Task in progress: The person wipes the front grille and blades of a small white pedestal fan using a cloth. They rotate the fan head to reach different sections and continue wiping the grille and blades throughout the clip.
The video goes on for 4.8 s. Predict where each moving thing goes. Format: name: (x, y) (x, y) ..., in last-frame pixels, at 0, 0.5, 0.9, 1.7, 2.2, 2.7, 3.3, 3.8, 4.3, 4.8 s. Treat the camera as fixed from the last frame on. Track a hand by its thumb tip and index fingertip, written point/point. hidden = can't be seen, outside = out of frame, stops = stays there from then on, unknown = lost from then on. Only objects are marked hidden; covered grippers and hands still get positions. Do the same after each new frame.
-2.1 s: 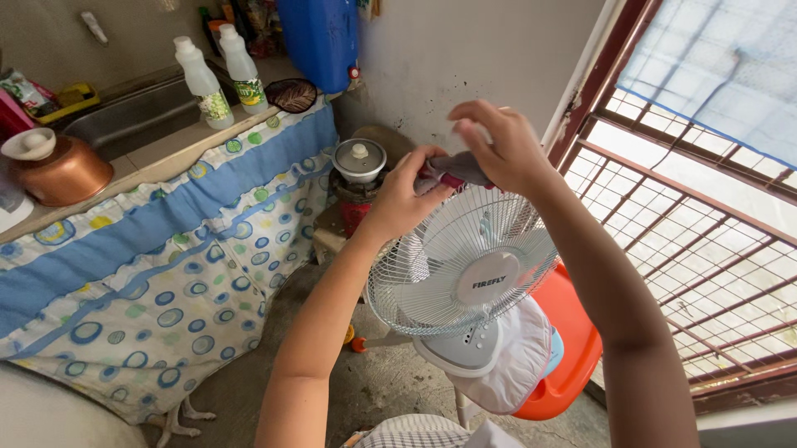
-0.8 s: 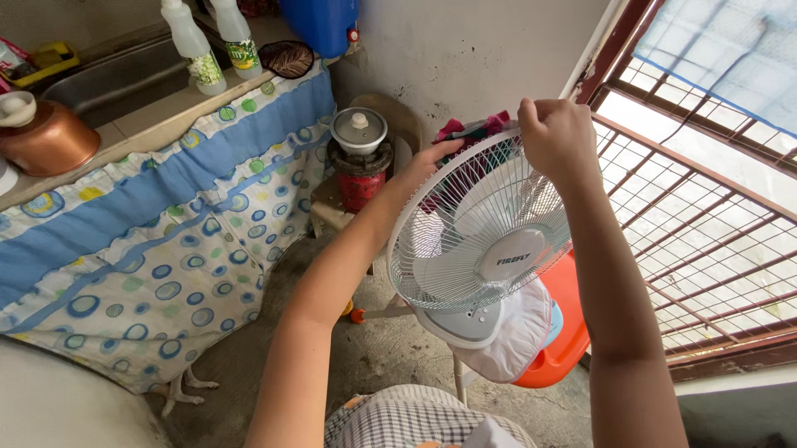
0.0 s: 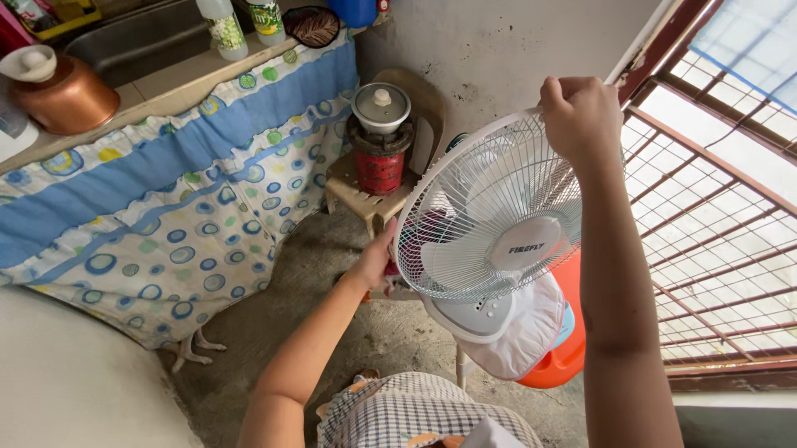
gray and magenta cloth: (421, 239) (435, 257) (426, 276) (423, 230) (392, 192) (413, 249) (406, 210) (407, 228) (386, 218) (469, 230)
left hand: (394, 222)/(421, 228) (433, 266)/(445, 265) (428, 254)/(440, 255) (406, 240)/(415, 213) (361, 187)/(385, 185) (413, 228)/(430, 234) (384, 196)/(406, 181) (388, 224)/(404, 208) (365, 202)/(393, 192) (470, 234)/(471, 201)

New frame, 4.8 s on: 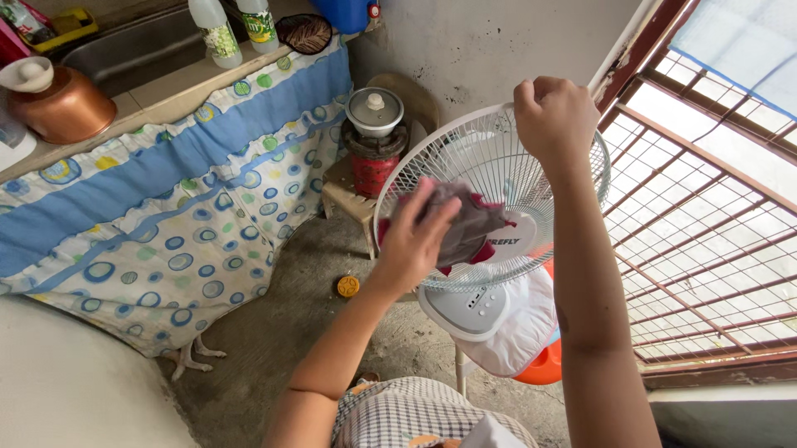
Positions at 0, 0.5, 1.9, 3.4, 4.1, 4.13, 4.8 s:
gray and magenta cloth: (455, 224) (447, 219) (447, 194) (521, 165) (540, 175) (540, 175) (527, 166)
left hand: (456, 229)/(455, 196) (444, 214)/(405, 150) (439, 211)/(412, 158) (446, 223)/(407, 167) (443, 221)/(404, 174) (443, 222)/(405, 173) (450, 223)/(410, 173)
right hand: (529, 88)/(524, 100) (463, 166)/(465, 119) (426, 205)/(428, 161) (496, 148)/(499, 137) (512, 188)/(505, 178) (511, 185)/(504, 174) (499, 134)/(503, 121)

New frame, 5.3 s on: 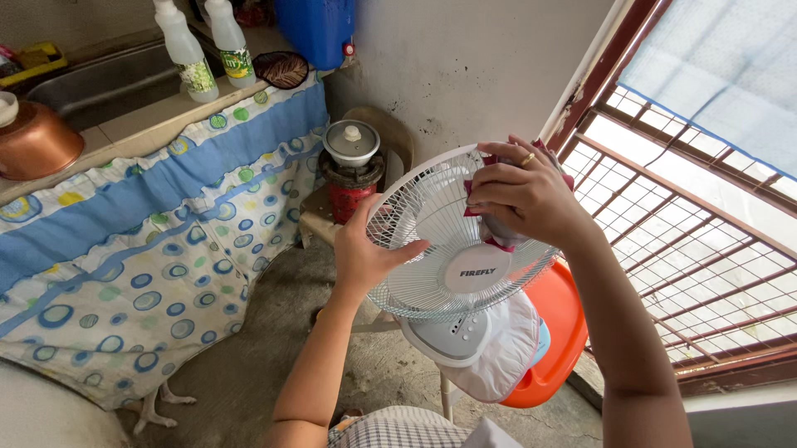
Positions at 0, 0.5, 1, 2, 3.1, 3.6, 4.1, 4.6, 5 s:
white electric fan: (464, 243) (465, 246) (469, 243) (473, 244) (484, 248) (489, 250) (477, 236) (485, 231) (478, 237)
gray and magenta cloth: (511, 202) (502, 195) (535, 202) (509, 189) (539, 220) (537, 210) (674, 203) (560, 308) (593, 298)
left hand: (428, 244)/(391, 197) (430, 247)/(390, 197) (428, 249)/(391, 201) (434, 247)/(395, 200) (448, 251)/(406, 202) (452, 255)/(409, 204) (444, 245)/(405, 200) (449, 241)/(414, 196) (456, 240)/(423, 190)
right hand: (477, 209)/(476, 203) (461, 172)/(472, 161) (469, 203)/(472, 191) (471, 186)/(473, 139) (488, 197)/(488, 191) (477, 206)/(478, 200) (592, 219)/(590, 214) (547, 292)/(552, 288) (576, 257)/(558, 239)

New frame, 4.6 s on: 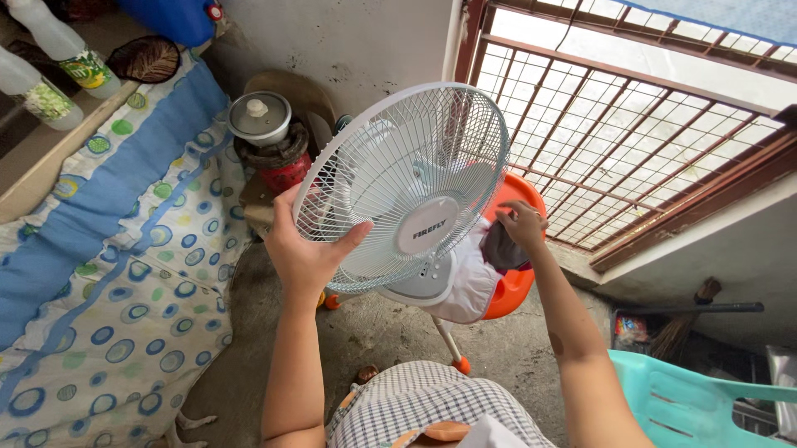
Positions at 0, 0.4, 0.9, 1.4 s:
white electric fan: (403, 199) (408, 197) (476, 194) (526, 204)
left hand: (369, 224)/(316, 187) (375, 220)/(322, 177) (446, 212)/(395, 154) (499, 229)/(452, 154)
right hand: (500, 217)/(504, 211) (514, 179)/(494, 164) (595, 200)/(573, 181) (626, 217)/(611, 201)

